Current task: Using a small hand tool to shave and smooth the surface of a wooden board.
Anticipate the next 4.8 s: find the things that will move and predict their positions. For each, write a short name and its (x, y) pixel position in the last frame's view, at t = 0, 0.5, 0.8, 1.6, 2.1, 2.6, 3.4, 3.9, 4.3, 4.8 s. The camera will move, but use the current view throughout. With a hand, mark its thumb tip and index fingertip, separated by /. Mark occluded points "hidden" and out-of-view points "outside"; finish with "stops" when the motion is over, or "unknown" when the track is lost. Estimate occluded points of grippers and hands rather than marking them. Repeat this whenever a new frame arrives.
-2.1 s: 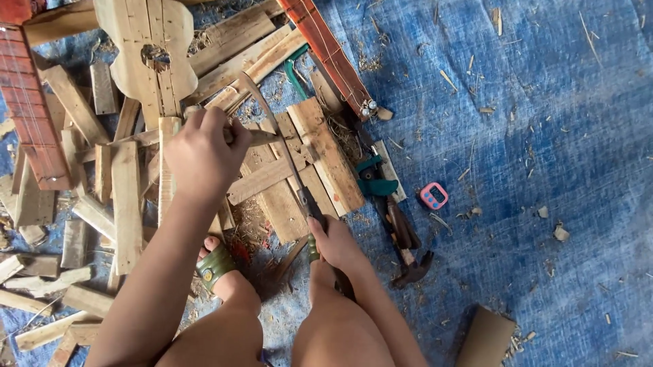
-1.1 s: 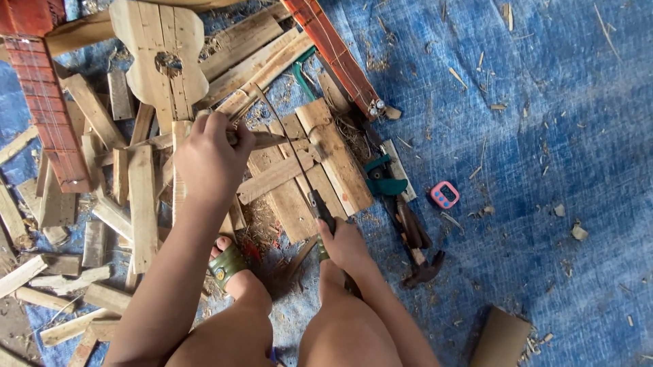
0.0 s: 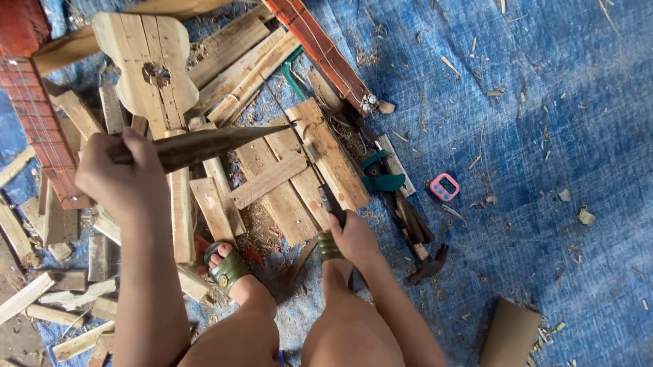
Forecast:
curved billhook knife with dark handle: (322, 187) (301, 201) (313, 199) (322, 198) (304, 209) (302, 204) (298, 193) (310, 188) (332, 181) (319, 194)
pointed tapered wooden piece: (196, 147) (198, 155) (199, 151) (206, 152) (198, 158) (192, 172) (186, 173) (184, 176) (162, 173) (179, 171)
left hand: (125, 133)/(132, 144) (143, 145)/(143, 162) (127, 143)/(133, 155) (200, 160)/(177, 150) (188, 169)/(146, 131) (160, 181)/(152, 175) (149, 186)/(137, 181) (150, 191)/(135, 185) (117, 193)/(104, 184) (135, 187)/(122, 179)
right hand: (332, 217)/(338, 226) (313, 233)/(323, 242) (321, 229)/(329, 241) (326, 226)/(326, 240) (314, 237)/(319, 249) (315, 230)/(329, 238) (317, 222)/(337, 219) (321, 216)/(332, 224) (340, 209)/(346, 220) (329, 225)/(335, 234)

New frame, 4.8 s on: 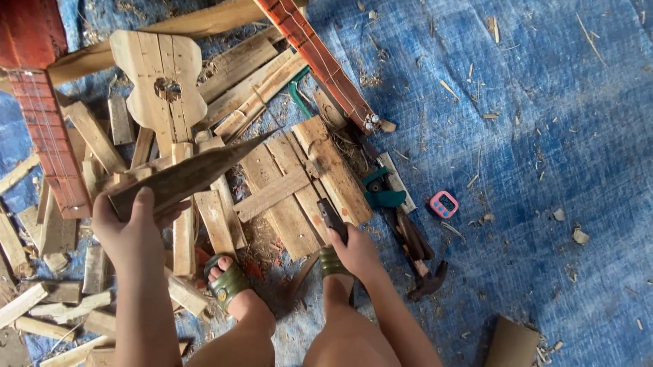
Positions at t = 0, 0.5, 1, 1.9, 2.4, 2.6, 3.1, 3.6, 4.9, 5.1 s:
curved billhook knife with dark handle: (321, 201) (321, 203) (335, 206) (314, 220) (318, 219) (310, 223) (311, 216) (311, 210) stops
pointed tapered wooden piece: (186, 177) (209, 195) (247, 220) (226, 203) (227, 202) (238, 195) (239, 172) (240, 169) (244, 170) (239, 168)
left hand: (142, 193)/(130, 185) (152, 212)/(153, 216) (217, 240)/(211, 243) (195, 222)/(177, 220) (213, 220)/(190, 219) (231, 208)/(215, 201) (238, 180)/(218, 168) (244, 183)/(222, 168) (244, 187)/(222, 172) (242, 180)/(216, 172)
right hand: (331, 232)/(336, 241) (333, 233)/(341, 240) (341, 235)/(343, 242) (327, 249)/(335, 249) (329, 247)/(330, 253) (325, 251)/(328, 258) (323, 242)/(327, 250) (324, 233)/(324, 251) (325, 229)/(334, 243) (325, 234)/(337, 244)

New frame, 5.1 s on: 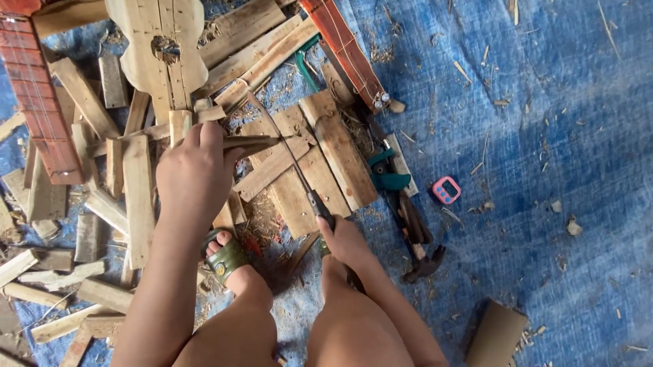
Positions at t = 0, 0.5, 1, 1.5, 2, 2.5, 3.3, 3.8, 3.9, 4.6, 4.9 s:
curved billhook knife with dark handle: (310, 192) (315, 192) (309, 194) (317, 189) (334, 186) (329, 178) (332, 158) (334, 172) (332, 175) (331, 172) (330, 169)
pointed tapered wooden piece: (236, 143) (164, 137) (140, 184) (138, 198) (152, 197) stops
flat rectangular wooden slat: (271, 168) (271, 168) (271, 168) (271, 168) (287, 162) (272, 150) (282, 146) (283, 142) stops
left hand: (240, 156)/(213, 145) (131, 155)/(89, 151) (101, 217)/(105, 223) (151, 226)/(153, 225) (271, 191)/(256, 178) (255, 170)/(243, 169) (270, 158)/(266, 154) (269, 154)/(268, 151) stops
right hand: (320, 218)/(329, 228) (320, 217)/(330, 230) (316, 218)/(324, 233) (325, 214)/(330, 228) (340, 211)/(334, 227) (337, 205)/(345, 214) (338, 193)/(346, 209) (338, 196)/(346, 212) (337, 197)/(343, 214) (339, 193)/(352, 209) (339, 198)/(352, 211)

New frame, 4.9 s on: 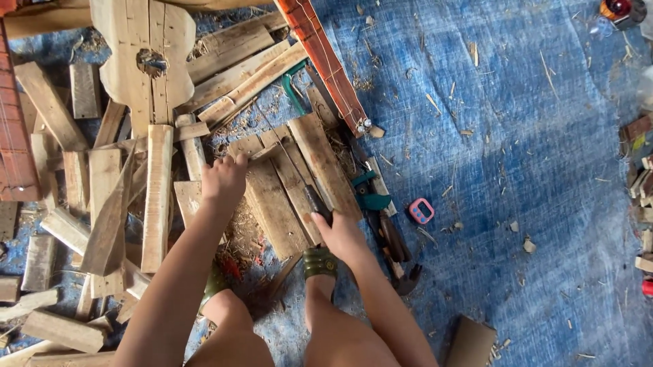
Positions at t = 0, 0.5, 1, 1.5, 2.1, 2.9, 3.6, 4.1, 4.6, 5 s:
curved billhook knife with dark handle: (307, 187) (308, 186) (306, 188) (317, 161) (306, 180) (303, 179) (305, 190) (311, 169) (312, 193) (318, 195)
right hand: (317, 214)/(329, 227) (316, 210)/(320, 229) (313, 213)/(315, 234) (325, 200)/(334, 214) (312, 207)/(320, 221) (312, 209)/(320, 223) (296, 204)/(309, 220) (317, 197)/(322, 212) (317, 217)/(322, 240) (326, 218)/(330, 245)

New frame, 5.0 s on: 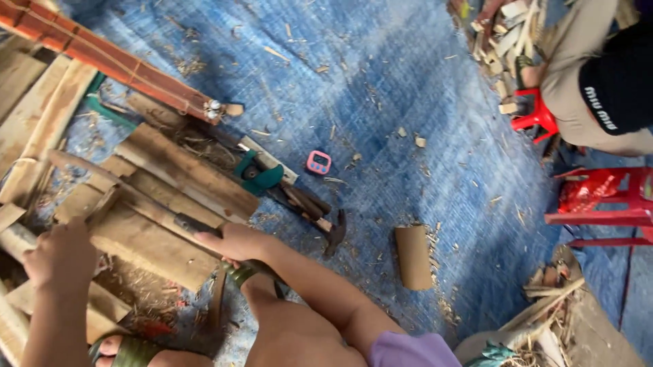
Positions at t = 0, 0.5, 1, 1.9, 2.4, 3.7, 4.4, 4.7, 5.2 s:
curved billhook knife with dark handle: (179, 219) (173, 218) (166, 213) (173, 220) (185, 227) (178, 227) (178, 232) (179, 236) (149, 214)
left hand: (76, 238)/(71, 246) (81, 240)/(72, 237) (85, 242)/(82, 235) (82, 243)/(86, 237) (81, 245)/(85, 239) (79, 246)/(84, 241) (79, 249)/(83, 247) (81, 249)/(83, 245) (76, 254)/(77, 250)
right hand: (198, 238)/(224, 258) (196, 237)/(218, 250) (191, 237)/(215, 239) (195, 248)/(216, 245) (209, 246)/(223, 256) (200, 249)/(217, 262) (198, 246)/(223, 256) (202, 246)/(214, 275) (179, 251)/(196, 245)

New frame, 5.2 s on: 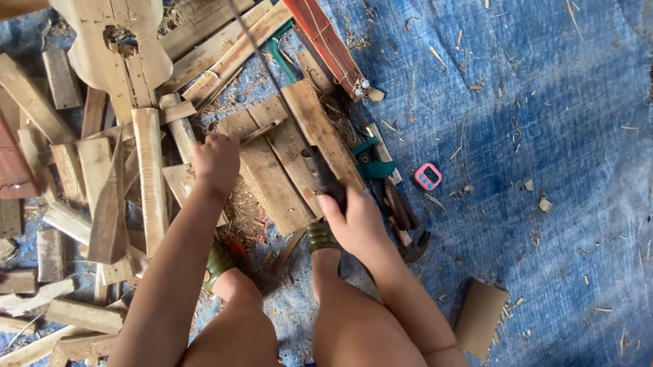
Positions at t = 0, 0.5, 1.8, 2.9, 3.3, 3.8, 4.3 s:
curved billhook knife with dark handle: (311, 152) (306, 171) (308, 160) (314, 154) (304, 166) (306, 174) (317, 162)
left hand: (227, 152)/(228, 150) (230, 150)/(232, 150) (231, 148)/(233, 148) (229, 150)/(231, 151) (229, 151)/(230, 153) (236, 156)/(235, 157) (240, 162)/(235, 145)
right hand: (321, 195)/(329, 196) (315, 197)/(322, 215) (313, 192)/(321, 204) (313, 195)/(313, 220) (316, 199)/(321, 219) (318, 197)/(317, 220) (327, 195)/(324, 210)

